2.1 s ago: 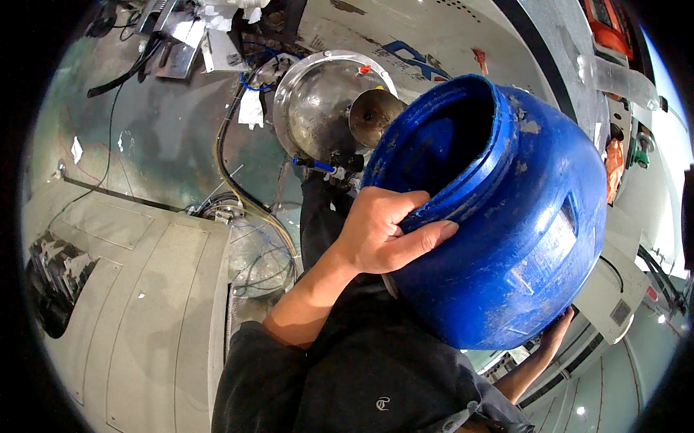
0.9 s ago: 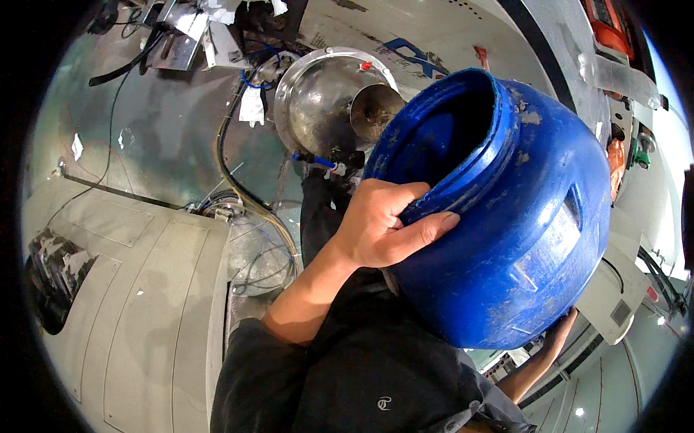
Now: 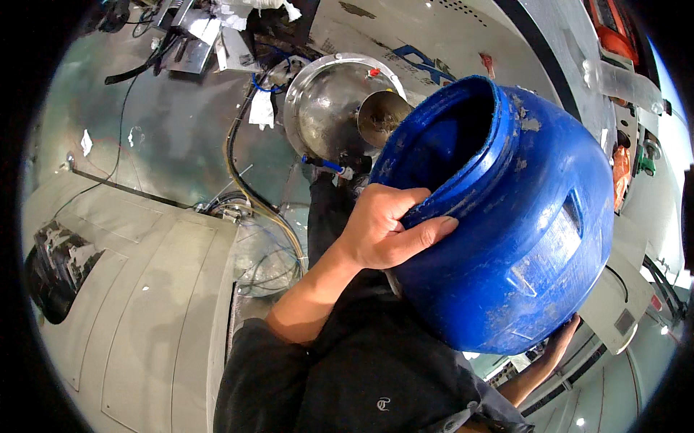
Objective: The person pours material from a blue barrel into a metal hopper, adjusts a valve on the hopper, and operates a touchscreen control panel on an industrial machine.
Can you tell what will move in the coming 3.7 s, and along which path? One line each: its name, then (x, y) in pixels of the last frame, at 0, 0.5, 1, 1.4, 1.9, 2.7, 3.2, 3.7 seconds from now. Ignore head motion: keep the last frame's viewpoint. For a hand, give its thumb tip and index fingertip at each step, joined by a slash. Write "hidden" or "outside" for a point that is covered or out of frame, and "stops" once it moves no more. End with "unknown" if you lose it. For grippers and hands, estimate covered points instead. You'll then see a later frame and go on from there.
blue plastic barrel: (494, 213) (493, 204) (496, 219) (487, 229) stops
left hand: (451, 228)/(439, 219) (447, 234)/(440, 219) (445, 249)/(424, 241) (439, 248)/(410, 240) (434, 239)/(417, 233) (439, 229)/(431, 220) (440, 230)/(428, 224) (438, 229)/(422, 224)
right hand: (576, 311)/(565, 303) (577, 302)/(568, 292) (572, 309)/(564, 299) (562, 323)/(553, 314) (560, 331)/(550, 322) stops

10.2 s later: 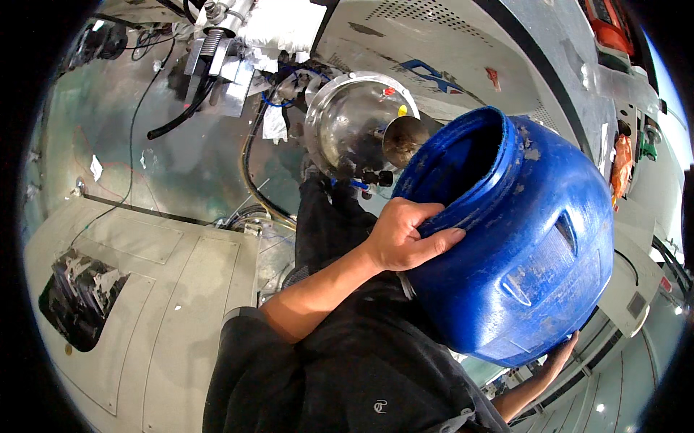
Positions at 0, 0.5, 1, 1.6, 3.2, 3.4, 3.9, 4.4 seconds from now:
blue plastic barrel: (505, 235) (505, 235) (506, 234) (506, 236) (514, 235) (515, 235) (519, 234) (522, 235)
right hand: (578, 332)/(566, 325) (581, 332)/(567, 327) (581, 335)/(569, 328) (580, 335)/(568, 329) (591, 331)/(580, 325) (590, 332)/(581, 326) (593, 331)/(584, 323) (598, 333)/(587, 325)

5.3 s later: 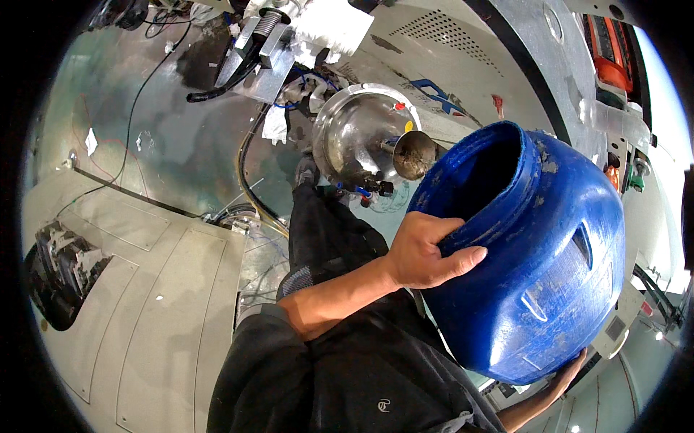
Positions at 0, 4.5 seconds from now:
left hand: (484, 255)/(465, 252) (467, 256)/(453, 257)

